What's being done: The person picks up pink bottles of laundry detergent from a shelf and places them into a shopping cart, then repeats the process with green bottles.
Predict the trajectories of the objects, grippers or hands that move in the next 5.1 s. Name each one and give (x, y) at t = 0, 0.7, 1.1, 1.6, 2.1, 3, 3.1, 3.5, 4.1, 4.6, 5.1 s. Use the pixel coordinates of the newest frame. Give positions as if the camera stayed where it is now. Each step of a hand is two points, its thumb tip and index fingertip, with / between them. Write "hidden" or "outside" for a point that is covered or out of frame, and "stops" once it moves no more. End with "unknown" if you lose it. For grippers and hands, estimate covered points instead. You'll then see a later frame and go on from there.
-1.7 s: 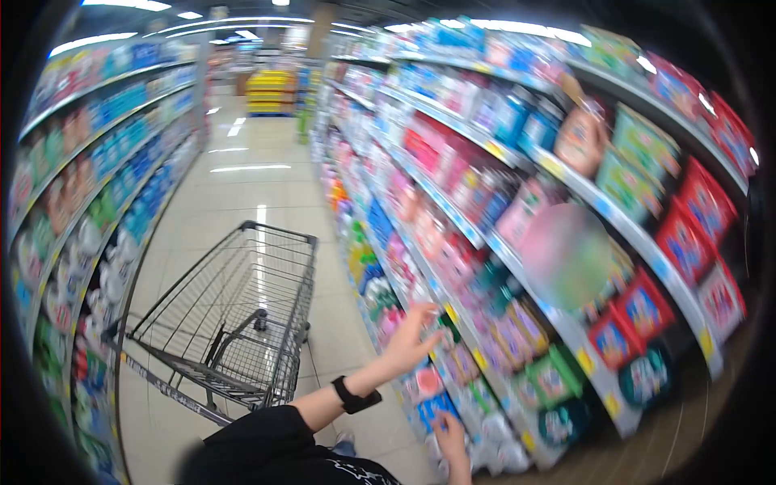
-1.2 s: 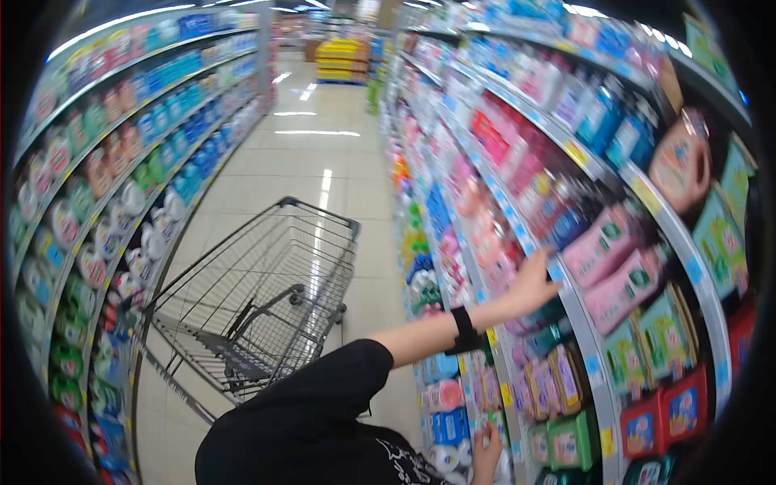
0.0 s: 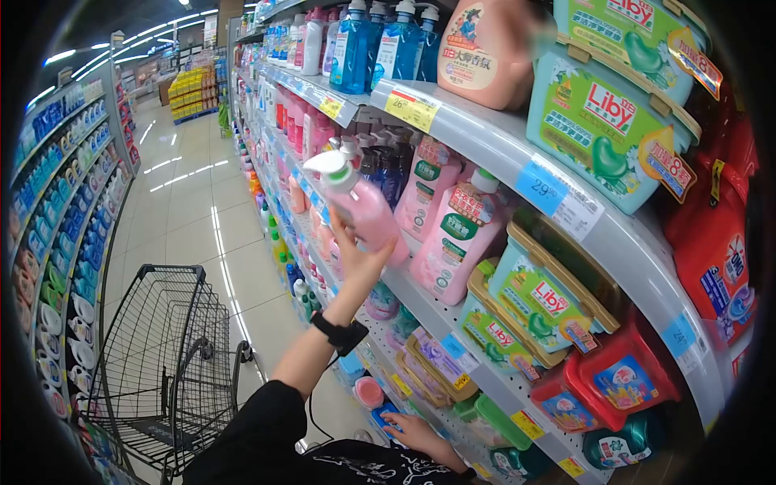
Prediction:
pink pump bottle of detergent: (366, 212) (164, 377) (114, 347) (125, 353) (187, 408) (202, 428) (200, 427) (196, 420) stops
left hand: (395, 240)/(334, 206) (184, 379)/(131, 377) (131, 366)/(98, 344) (142, 383)/(130, 381) (165, 416)/(168, 422) (165, 419)/(166, 422) (166, 419)/(167, 423) (168, 406)/(169, 415) (200, 364)/(186, 345) (361, 236)/(351, 191) (447, 193)/(404, 136)
right hand: (384, 430)/(383, 417) (217, 407)/(208, 360) (123, 360)/(119, 330) (122, 352)/(118, 340) (188, 399)/(181, 410) (198, 421)/(191, 433) (197, 419)/(191, 431) (129, 348)/(125, 344) (285, 289)/(295, 267) (362, 313)/(383, 291) (409, 361)/(441, 355)

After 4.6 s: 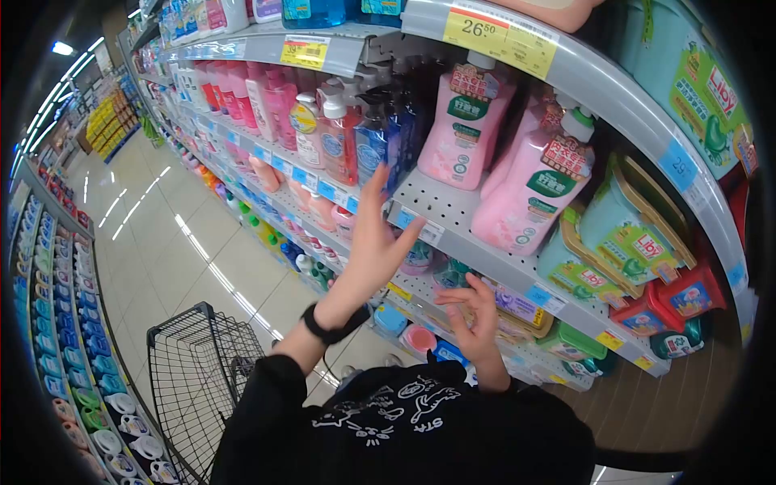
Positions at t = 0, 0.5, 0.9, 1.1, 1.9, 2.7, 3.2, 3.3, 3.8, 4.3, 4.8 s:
pink pump bottle of detergent: (463, 127) (467, 118) (435, 136) (367, 210) (189, 413) (273, 429) (291, 436) (291, 438) (277, 437) stops
left hand: (416, 221)/(381, 165) (493, 131)/(424, 69) (470, 173)/(367, 111) (409, 256)/(253, 206) (195, 437)/(161, 431) (258, 483)/outside (262, 483)/(263, 484) (264, 483)/(265, 484) (261, 476)/(264, 478) (259, 471)/(260, 477) (418, 304)/(396, 258)
right hand: (449, 308)/(465, 276) (518, 337)/(544, 318) (493, 326)/(507, 305) (457, 323)/(467, 297) (191, 439)/(165, 417) (258, 433)/(263, 444) (275, 443)/(281, 452) (272, 440)/(276, 453) (218, 431)/(207, 434) (344, 344)/(337, 321) (493, 341)/(509, 318)

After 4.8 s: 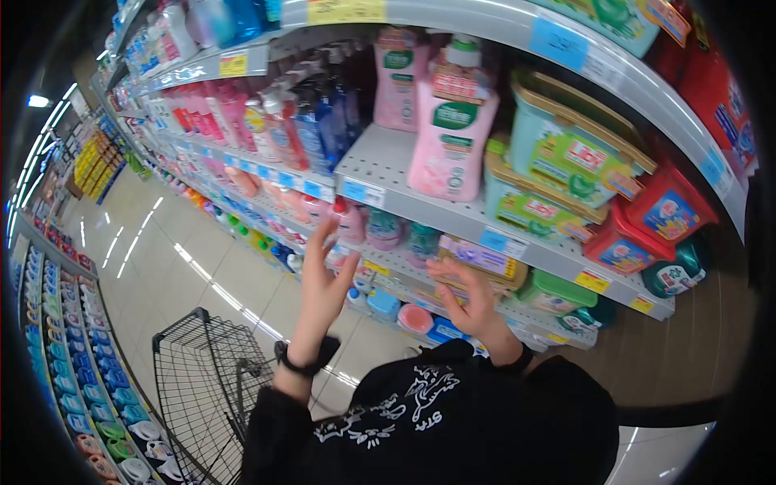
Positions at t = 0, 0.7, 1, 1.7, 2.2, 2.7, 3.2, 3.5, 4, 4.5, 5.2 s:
metal shopping cart: (212, 388) (212, 388) (212, 388) (212, 388) (212, 388) (212, 388) (212, 388) (212, 388) (198, 451) (185, 422) (185, 409)
pink pump bottle of detergent: (451, 127) (441, 131) (390, 171) (231, 417) (209, 431) (257, 411) (288, 406) (284, 404) (279, 414) stops
left hand: (358, 257)/(329, 217) (461, 167)/(424, 133) (417, 214)/(364, 179) (229, 447)/(188, 451) (236, 464)/(228, 472) (260, 477)/(266, 479) (261, 477)/(266, 480) (260, 477)/(266, 481) (237, 474)/(239, 476) (221, 434)/(221, 439) (220, 441)/(218, 446)
right hand: (440, 286)/(445, 258) (489, 309)/(495, 282) (460, 324)/(461, 301) (212, 463)/(169, 452) (194, 447)/(179, 453) (240, 425)/(245, 439) (269, 424)/(275, 438) (270, 423)/(270, 438) (228, 430)/(228, 426) (216, 421)/(218, 410) (230, 437)/(223, 420)

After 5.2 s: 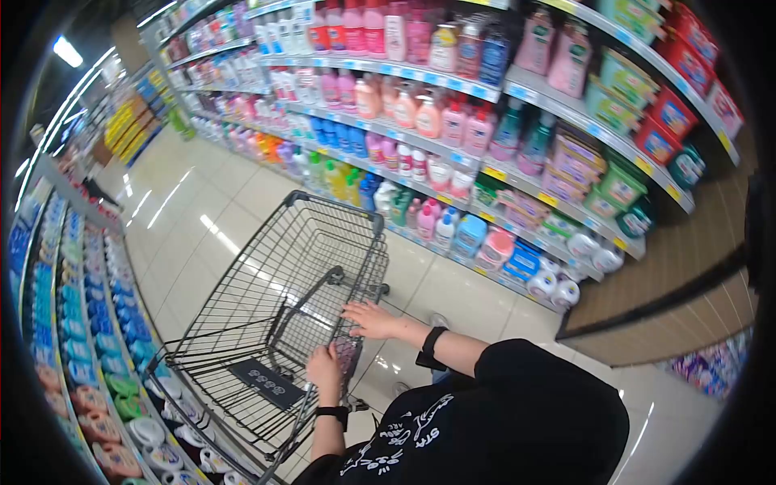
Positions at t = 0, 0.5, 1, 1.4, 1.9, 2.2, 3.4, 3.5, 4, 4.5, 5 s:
metal shopping cart: (285, 309) (295, 306) (315, 312) (326, 351) (364, 390) (397, 387) (546, 338) (549, 337) (563, 269) (546, 162) (546, 162)
left hand: (333, 345)/(326, 355) (324, 360)/(313, 365) (320, 397)/(314, 391) (307, 433)/(302, 421) (282, 423)/(280, 403) (314, 405)/(308, 386) (483, 344)/(484, 330) (486, 340)/(489, 329) (495, 173)/(504, 180) (455, 90)/(461, 94) (437, 86)/(442, 89)
right hand: (352, 335)/(343, 315) (370, 347)/(367, 322) (341, 388)/(350, 380) (327, 435)/(339, 434) (327, 458)/(340, 463) (361, 455)/(371, 460) (487, 413)/(487, 423) (488, 411)/(489, 421) (514, 282)/(535, 283) (556, 45)/(591, 46) (562, 48)/(596, 47)

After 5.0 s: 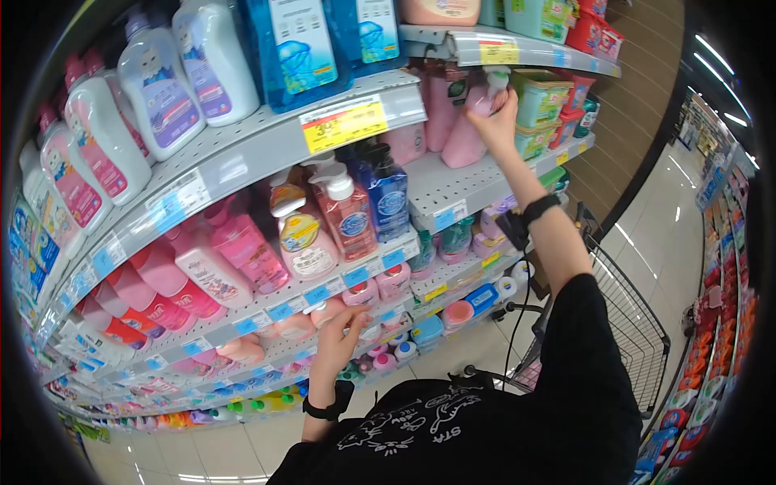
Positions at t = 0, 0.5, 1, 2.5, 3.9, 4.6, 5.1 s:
pink pump bottle of detergent: (474, 125) (659, 313) (639, 334) (570, 376) stops
pink pump bottle of detergent: (406, 139) (406, 139) (406, 139) (406, 139) (407, 112) (552, 251) (652, 342)
left hand: (363, 317)/(367, 309) (555, 337)/(562, 306) (572, 329)/(568, 316) (581, 328)/(582, 306) (426, 289)/(399, 257) (519, 305)/(495, 251) (610, 366)/(619, 329)
right hand: (464, 111)/(511, 84) (652, 339)/(695, 270) (637, 343)/(646, 316) (591, 354)/(591, 340) (380, 125)/(427, 89) (508, 293)/(552, 224) (605, 361)/(658, 333)

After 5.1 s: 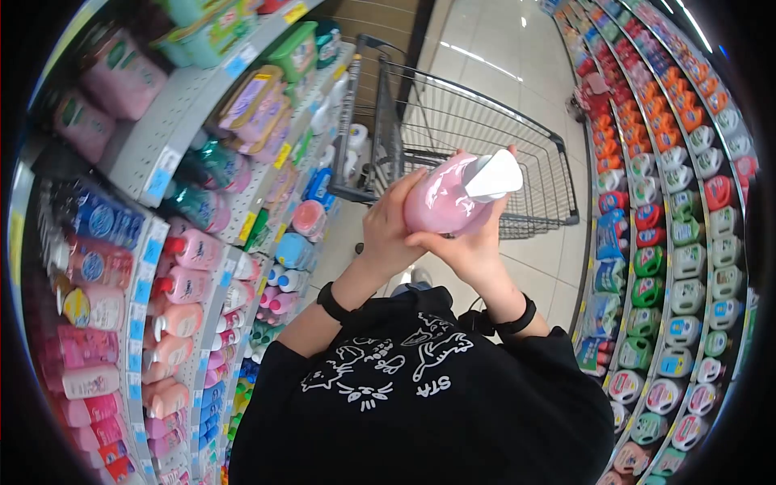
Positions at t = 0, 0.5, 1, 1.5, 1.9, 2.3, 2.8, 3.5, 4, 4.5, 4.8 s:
pink pump bottle of detergent: (457, 194) (575, 158) (502, 186) (482, 193) (478, 191) (481, 185) hidden hidden hidden hidden hidden
pink pump bottle of detergent: (124, 75) (124, 75) (124, 75) (124, 75) (124, 75) (124, 75) (124, 75) (123, 73) (119, 83) (213, 73) (439, 69)
left hand: (444, 224)/(417, 174) (493, 210)/(482, 196) (487, 207)/(471, 212) (481, 206)/(469, 210) (479, 201)/(466, 206) (468, 185)/(461, 180) (140, 133)/(136, 126) (104, 70)/(93, 86) (122, 67)/(91, 97) (212, 87)/(138, 78) (447, 110)/(385, 44)
right hand: (411, 235)/(500, 151) (542, 183)/(559, 140) (499, 212)/(485, 191) (479, 222)/(468, 203) (480, 222)/(462, 197) (483, 186)/(474, 171) (312, 127)/(268, 77) (112, 76)/(130, 40) (120, 88)/(125, 54) (190, 121)/(205, 22) (406, 105)/(459, 23)

